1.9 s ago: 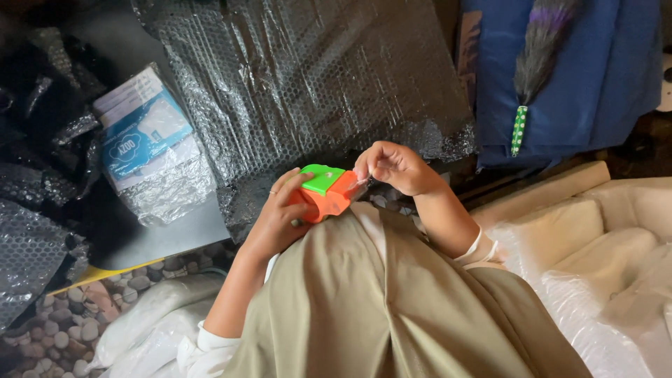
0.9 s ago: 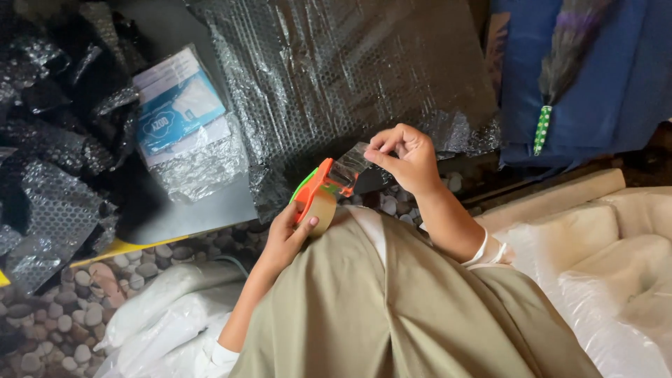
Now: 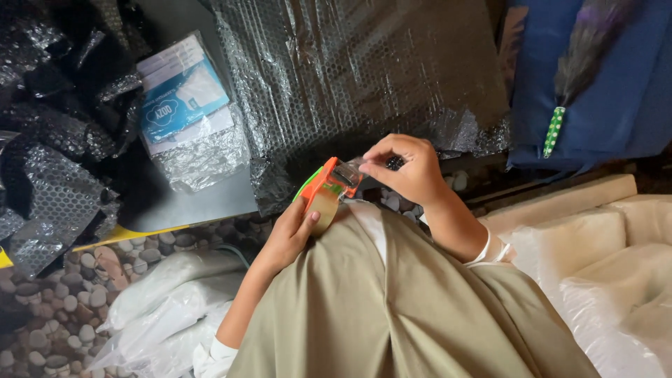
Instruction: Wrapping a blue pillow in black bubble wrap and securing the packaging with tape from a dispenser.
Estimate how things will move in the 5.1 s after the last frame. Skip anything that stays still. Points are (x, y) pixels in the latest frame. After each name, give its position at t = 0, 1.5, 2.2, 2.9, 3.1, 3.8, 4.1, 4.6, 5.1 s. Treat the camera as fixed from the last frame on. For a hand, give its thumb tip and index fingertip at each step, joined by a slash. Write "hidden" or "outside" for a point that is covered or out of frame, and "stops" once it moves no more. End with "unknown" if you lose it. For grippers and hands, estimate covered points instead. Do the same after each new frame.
orange and green tape dispenser: (324, 193) (362, 161) (365, 168) (330, 180) (249, 164) (195, 181) stops
piece of clear tape: (355, 168) (409, 121) (417, 121) (362, 143) (371, 137) (340, 24) (316, 48) (301, 51) (287, 65)
left hand: (320, 207)/(319, 205) (358, 178)/(349, 183) (356, 179)/(351, 190) (315, 202)/(306, 187) (255, 184)/(230, 161) (251, 129)/(235, 118) (300, 102)/(289, 81) (293, 96)/(290, 106) (292, 98)/(289, 106)
right hand: (364, 164)/(366, 157) (412, 119)/(418, 110) (412, 112)/(417, 106) (369, 139)/(371, 137) (375, 129)/(377, 123) (337, 31)/(344, 32) (314, 56)/(322, 52) (298, 56)/(307, 48) (293, 70)/(294, 60)

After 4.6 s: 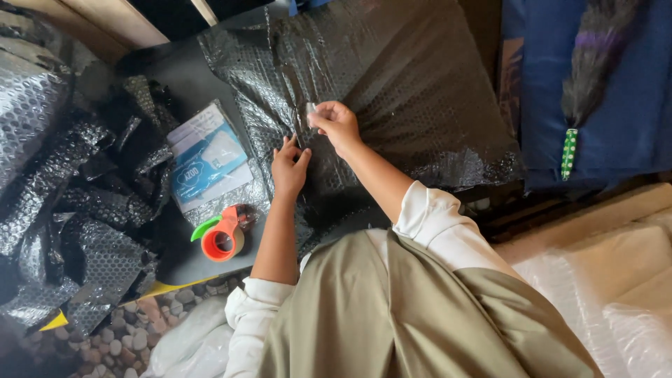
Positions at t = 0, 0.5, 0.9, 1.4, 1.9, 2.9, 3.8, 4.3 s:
pillow wrapped in black bubble wrap: (373, 103) (373, 103) (373, 103) (373, 103) (373, 103) (369, 102) (373, 89) (362, 101)
piece of clear tape: (311, 113) (300, 125) (304, 122) (301, 123) (303, 117) (308, 105) stops
left hand: (307, 151)/(305, 160) (306, 153)/(304, 160) (307, 155)/(302, 160) (308, 153)/(304, 161) (310, 153)/(293, 160) (315, 211)/(274, 186) (252, 255)/(198, 228) (246, 248)/(190, 235)
right hand: (308, 117)/(316, 108) (305, 128)/(306, 119) (299, 133)/(313, 115) (290, 147)/(292, 128) (285, 164)/(284, 131) (485, 123)/(501, 97) (475, 105)/(494, 79) (434, 128)/(444, 106)

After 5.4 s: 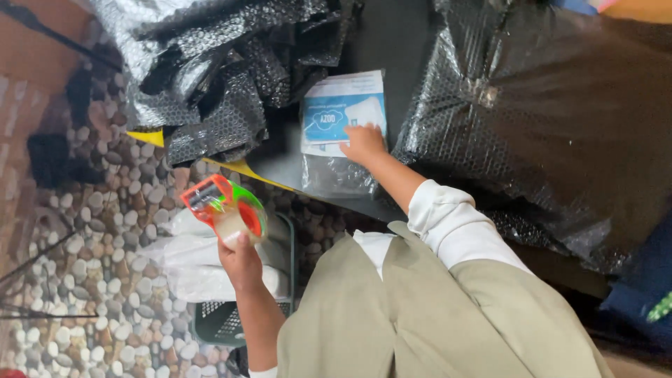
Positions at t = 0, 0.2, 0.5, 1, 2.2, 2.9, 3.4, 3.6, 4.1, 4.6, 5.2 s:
orange and green tape dispenser: (225, 208) (259, 226) (291, 234) (312, 260) (335, 237) (328, 237) (350, 244) (352, 243) (354, 246) (347, 252) (345, 261)
plastic packet of blue and white labels: (342, 128) (342, 129) (363, 110) (376, 87) (372, 94) stops
piece of clear tape: hidden hidden hidden hidden hidden hidden hidden (353, 213) (356, 181) (346, 186) (343, 207)
left hand: (244, 228)/(223, 216) (275, 248)/(256, 236) (309, 254)/(276, 240) (339, 277)/(307, 259) (364, 257)/(348, 249) (346, 251)/(332, 253) (354, 257)/(348, 247) (361, 267)/(351, 248) (365, 278)/(352, 258) (356, 284)/(350, 269) (360, 293)/(344, 281)
right hand: (340, 143)/(344, 130) (343, 174)/(328, 141) (356, 144)/(351, 111) (342, 117)/(343, 98) (349, 215)/(351, 212) (344, 235)/(349, 230) (353, 241)/(359, 236) (357, 207)/(365, 203) (356, 174)/(367, 167) (344, 180)/(352, 174) (330, 206)/(339, 193)

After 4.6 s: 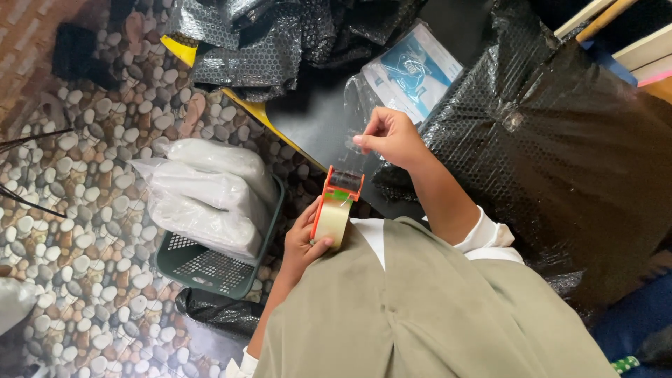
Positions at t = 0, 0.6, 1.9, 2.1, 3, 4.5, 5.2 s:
orange and green tape dispenser: (335, 209) (330, 218) (295, 225) (279, 229) (262, 239) (301, 213) (315, 208)
piece of clear tape: (355, 149) (344, 171) (318, 179) (295, 153) (272, 137) stops
left hand: (333, 240)/(332, 227) (333, 252)/(322, 237) (302, 262)/(293, 253) (285, 260)/(283, 256) (267, 262)/(270, 257) (306, 223)/(303, 225) (322, 230)/(314, 226)
right hand: (356, 141)/(366, 137) (334, 163)/(346, 154) (318, 172)/(326, 171) (303, 143)/(306, 139) (278, 128)/(283, 125) (310, 189)/(312, 189) (323, 183)/(325, 182)

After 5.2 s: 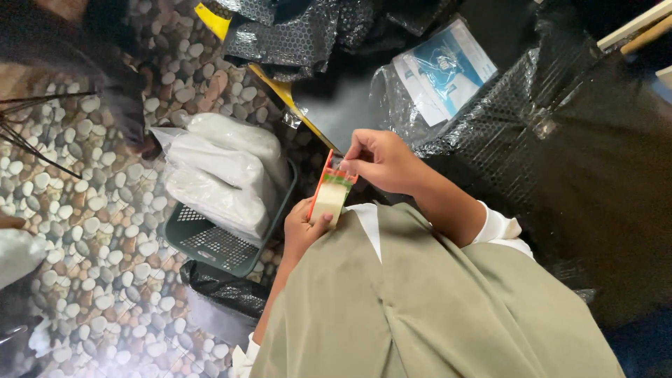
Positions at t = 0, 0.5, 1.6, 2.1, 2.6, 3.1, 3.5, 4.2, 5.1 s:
orange and green tape dispenser: (332, 192) (330, 191) (329, 207) (329, 215) (287, 221) (275, 227) (278, 219) (288, 207) (317, 209)
piece of clear tape: (342, 168) (344, 152) (357, 151) (347, 177) (317, 151) (314, 136) (314, 131) (308, 129) (311, 134)
left hand: (336, 214)/(328, 211) (332, 224)/(329, 214) (314, 239)/(317, 235) (319, 254)/(314, 248) (282, 261)/(287, 254) (271, 260)/(278, 251) (274, 251)/(281, 243) (285, 234)/(283, 213) (316, 226)/(314, 229)
right hand: (347, 165)/(349, 164) (345, 149)/(355, 139) (353, 137)/(364, 132) (340, 181)/(345, 179) (324, 139)/(325, 135) (318, 121)/(319, 118) (315, 124)/(318, 121) (308, 130)/(306, 123) (331, 179)/(340, 180)

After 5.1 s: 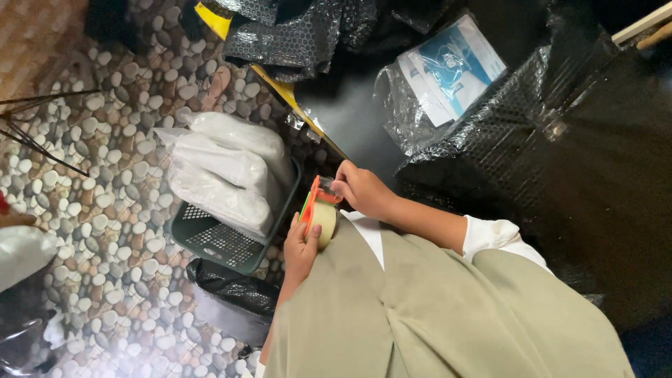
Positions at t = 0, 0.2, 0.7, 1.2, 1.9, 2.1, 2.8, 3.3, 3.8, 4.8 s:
orange and green tape dispenser: (319, 211) (321, 211) (323, 214) (327, 227) (296, 227) (289, 230) (301, 221) (310, 212) (319, 220) (324, 222)
piece of clear tape: hidden hidden (345, 185) (349, 183) (324, 159) stops
left hand: (318, 229)/(316, 231) (318, 227)/(316, 229) (321, 239)/(316, 239) (316, 253)/(319, 248) (288, 257)/(294, 251) (278, 258)/(286, 254) (290, 248)/(296, 246) (308, 233)/(301, 239) (317, 230)/(311, 235) (310, 242)/(308, 244)
right hand: (333, 183)/(342, 184) (331, 193)/(340, 189) (349, 172)/(357, 172) (349, 166)/(357, 166) (326, 150)/(335, 149) (328, 145)/(337, 144) (323, 144)/(325, 138) (325, 188)/(327, 183) (331, 199)/(336, 197) (363, 168)/(370, 167)

